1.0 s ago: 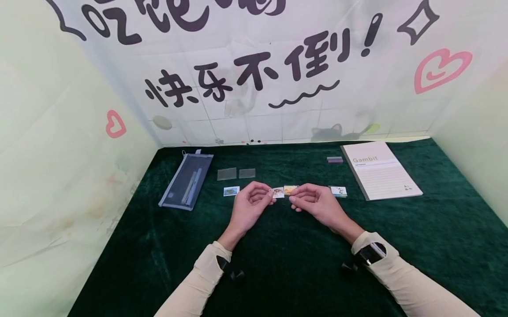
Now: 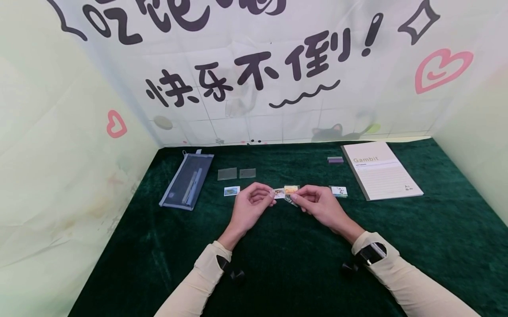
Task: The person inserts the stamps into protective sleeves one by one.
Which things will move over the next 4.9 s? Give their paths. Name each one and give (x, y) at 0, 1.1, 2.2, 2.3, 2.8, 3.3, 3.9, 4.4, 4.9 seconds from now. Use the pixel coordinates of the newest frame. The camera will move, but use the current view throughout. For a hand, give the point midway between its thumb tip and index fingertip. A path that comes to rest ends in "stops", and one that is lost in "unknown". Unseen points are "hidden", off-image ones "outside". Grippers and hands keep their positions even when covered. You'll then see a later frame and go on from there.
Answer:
white stamp with red-brown picture: (279, 194) (281, 198) (281, 200) (281, 200) (285, 202) (288, 201) (289, 205) stops
left hand: (274, 192) (279, 198) (280, 200) (281, 200) (283, 201) (282, 202) (284, 205) stops

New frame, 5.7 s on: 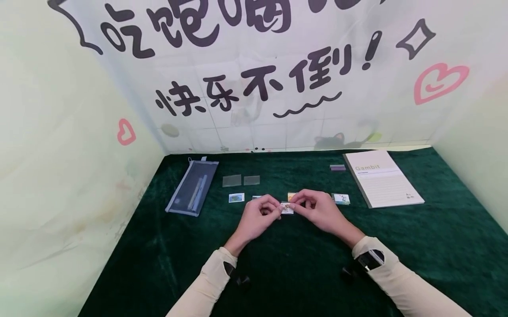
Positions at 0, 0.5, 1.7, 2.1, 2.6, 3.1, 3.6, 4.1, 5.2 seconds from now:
white stamp with red-brown picture: (287, 209) (276, 198) (276, 193) stops
clear plastic sleeve: (287, 209) (276, 198) (276, 193) stops
dark blue-green stamp: (257, 197) (257, 197) (257, 197) (257, 197) (258, 200) (265, 198) (269, 197) (275, 197) (299, 210)
clear plastic sleeve: (252, 180) (252, 180) (252, 180) (252, 180) (252, 180) (252, 180) (252, 180) (253, 182) (273, 198)
left hand: (283, 208) (272, 198) (257, 191) (247, 186) (246, 181) (248, 178) (249, 178) (250, 179) (274, 195)
right hand: (292, 204) (289, 198) (276, 206) (263, 200) (261, 201) (268, 198) (272, 198) (278, 198) (302, 208)

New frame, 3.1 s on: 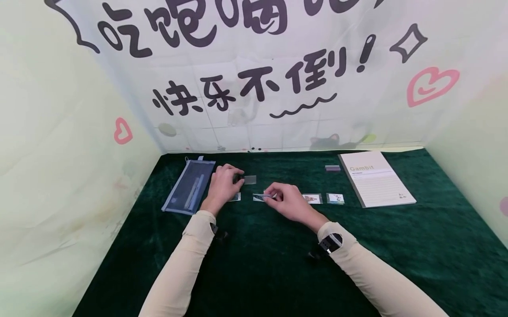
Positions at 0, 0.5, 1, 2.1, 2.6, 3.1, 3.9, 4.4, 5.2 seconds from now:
dark blue-green stamp: (261, 197) (265, 196) (270, 196) (294, 209) (296, 206) (292, 207) (292, 207) (293, 204) (289, 207)
clear plastic sleeve: (248, 180) (248, 180) (249, 181) (269, 197) (272, 200) (275, 201) (276, 203) stops
left hand: (244, 178) (246, 177) (247, 178) (270, 194) (275, 201) (274, 201) (274, 201) (275, 204) (277, 205)
right hand: (264, 198) (268, 198) (274, 198) (297, 208) (301, 205) (299, 207) (300, 207) (300, 206) (298, 209)

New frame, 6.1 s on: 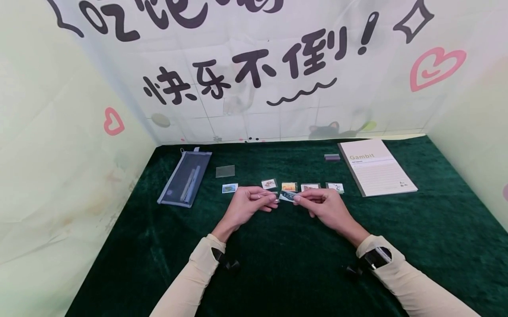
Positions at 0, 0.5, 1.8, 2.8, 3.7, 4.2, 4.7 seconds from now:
right hand: (297, 199) (295, 204) (296, 202) (294, 205) stops

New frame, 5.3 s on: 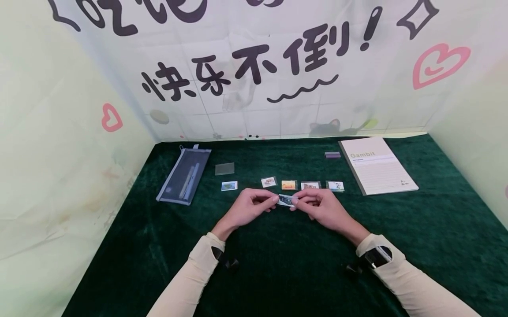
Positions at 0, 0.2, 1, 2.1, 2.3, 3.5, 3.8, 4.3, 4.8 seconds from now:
dark blue-green stamp: (286, 201) (286, 198) (285, 201) (284, 200) (283, 199) (266, 189) (252, 183) (244, 181) hidden
clear plastic sleeve: (282, 200) (283, 197) (284, 201) (283, 200) (283, 199) (265, 189) (251, 183) (243, 181) hidden
left hand: (279, 198) (277, 196) (278, 200) (277, 200) (276, 199) (241, 181) (220, 170) (219, 166) (218, 166)
right hand: (294, 200) (296, 199) (296, 199) (296, 200) (296, 201) (275, 188) (260, 181) (253, 179) (234, 184)

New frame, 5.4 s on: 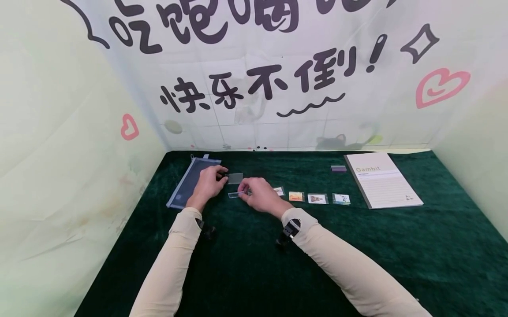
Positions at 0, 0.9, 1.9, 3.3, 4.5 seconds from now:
light blue landscape stamp: (236, 195) (239, 190) (287, 196) (313, 199) (311, 198)
clear plastic sleeve: (234, 179) (235, 178) (269, 186) (294, 204) (294, 203)
left hand: (228, 174) (228, 174) (263, 183) (289, 200) (290, 199)
right hand: (239, 195) (243, 188) (290, 195) (316, 201) (316, 204)

